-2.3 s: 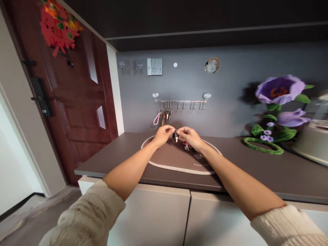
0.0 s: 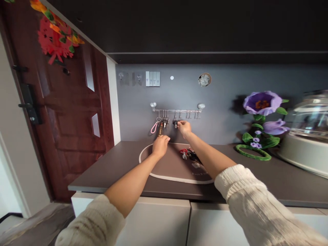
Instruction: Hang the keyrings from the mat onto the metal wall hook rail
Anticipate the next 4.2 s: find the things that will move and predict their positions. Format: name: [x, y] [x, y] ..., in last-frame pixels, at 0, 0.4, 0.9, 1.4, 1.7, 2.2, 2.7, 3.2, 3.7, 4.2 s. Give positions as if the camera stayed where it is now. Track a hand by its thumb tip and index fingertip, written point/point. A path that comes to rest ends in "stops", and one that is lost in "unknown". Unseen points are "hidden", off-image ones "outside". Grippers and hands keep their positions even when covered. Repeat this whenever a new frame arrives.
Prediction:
silver keys on ring: [184, 156] [184, 156] [184, 156] [184, 156] [183, 156] [182, 151] [183, 147] [183, 145] [186, 143] [186, 131]
left hand: [168, 138]/[169, 141] [173, 138]/[174, 139] [180, 149]/[181, 150] [182, 157]/[183, 156] [182, 155]/[182, 156] [182, 147]/[180, 147] [182, 141]/[180, 142] [183, 140]/[181, 140] [184, 139]/[182, 140] [177, 137]/[176, 140]
right hand: [178, 122]/[177, 122] [183, 129]/[182, 131] [189, 146]/[187, 146] [188, 148]/[186, 148] [187, 149]/[185, 149] [186, 149]/[184, 147] [184, 146]/[183, 143] [184, 143]/[184, 144] [187, 140]/[188, 141] [187, 128]/[188, 129]

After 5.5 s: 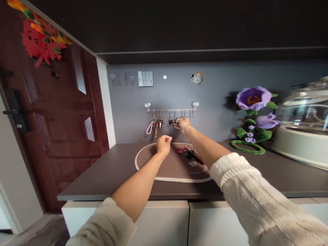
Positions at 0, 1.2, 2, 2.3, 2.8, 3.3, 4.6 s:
keys with red cord loop: [180, 150] [180, 151] [178, 148] [176, 146] [174, 142] [177, 143] [183, 120]
left hand: [171, 138]/[171, 139] [176, 152]/[178, 151] [174, 143]/[175, 144] [174, 138]/[174, 139] [173, 133]/[173, 135] [173, 132]/[171, 133] [178, 137]/[177, 137]
right hand: [177, 120]/[177, 120] [184, 142]/[183, 142] [183, 145]/[181, 145] [181, 145]/[180, 145] [175, 145]/[175, 144] [178, 140]/[178, 142] [185, 114]/[185, 116]

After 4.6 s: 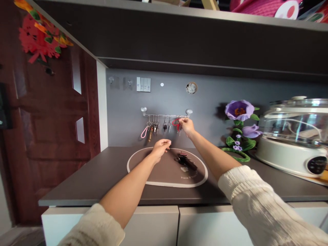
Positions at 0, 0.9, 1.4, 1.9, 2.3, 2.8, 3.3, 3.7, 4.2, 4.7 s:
keys with red cord loop: [177, 126] [176, 130] stops
left hand: [171, 142]/[171, 142] [169, 143]/[169, 142] [169, 143]/[168, 143] [170, 144]/[169, 144] [171, 147]/[170, 146] [173, 151]/[172, 149] [176, 159]/[178, 157] [175, 159]/[177, 159] [174, 152]/[175, 152] [175, 147]/[174, 145]
right hand: [179, 120]/[179, 122] [178, 126]/[177, 127] [176, 130]/[175, 130] [177, 131]/[175, 131] [180, 131]/[178, 132] [182, 146]/[181, 146] [183, 154]/[183, 154] [182, 155]/[182, 155] [181, 156]/[181, 156] [181, 150]/[179, 148]

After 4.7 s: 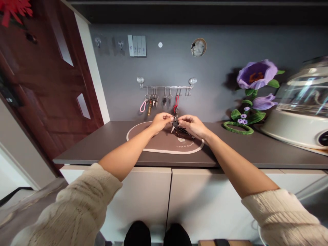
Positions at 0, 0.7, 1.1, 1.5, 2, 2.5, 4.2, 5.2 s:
black keys with brown strap: [176, 125] [176, 126] [179, 123] [182, 118] [184, 105] [186, 101] hidden [180, 105]
right hand: [179, 122]/[178, 121] [179, 120]/[178, 120] [182, 118]/[181, 118] [186, 111]/[184, 113] [189, 92]/[190, 95] [187, 90]/[187, 91] unknown

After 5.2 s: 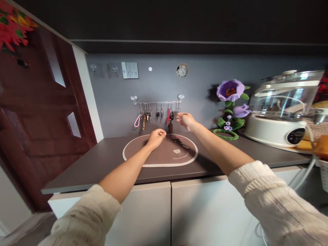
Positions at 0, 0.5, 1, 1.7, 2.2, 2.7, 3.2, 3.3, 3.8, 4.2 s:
dark keys on large ring: [178, 142] [178, 142] [176, 142] [174, 136] [172, 136] [169, 137] [170, 137] [170, 137] [174, 136] [178, 127]
left hand: [166, 133]/[166, 134] [168, 138]/[168, 137] [169, 140]/[170, 139] [173, 139]/[171, 138] [167, 132]/[169, 133] [167, 130]/[168, 131] [170, 131]/[169, 131] [170, 131]/[170, 132] [170, 132]/[170, 134] [168, 133]/[169, 136]
right hand: [178, 115]/[177, 115] [177, 138]/[178, 138] [177, 141]/[180, 143] [174, 131]/[177, 137] [175, 129]/[178, 135] [173, 134]/[172, 134] [173, 135]/[172, 133] [173, 134]/[173, 134] [176, 131]/[177, 132] [180, 122]/[181, 124]

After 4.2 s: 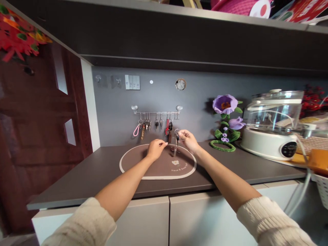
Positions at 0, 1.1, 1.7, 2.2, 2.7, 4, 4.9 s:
dark keys on large ring: [177, 138] [175, 124] [175, 126] stops
key with red tag: [174, 153] [174, 153] [174, 153] [174, 153] [174, 153] [172, 150] [167, 147]
right hand: [178, 133]/[180, 134] [177, 119]/[177, 119] [176, 123]/[176, 122] [176, 125]/[177, 124] [178, 125]/[179, 123] [172, 147]/[171, 149] [171, 139]/[169, 142]

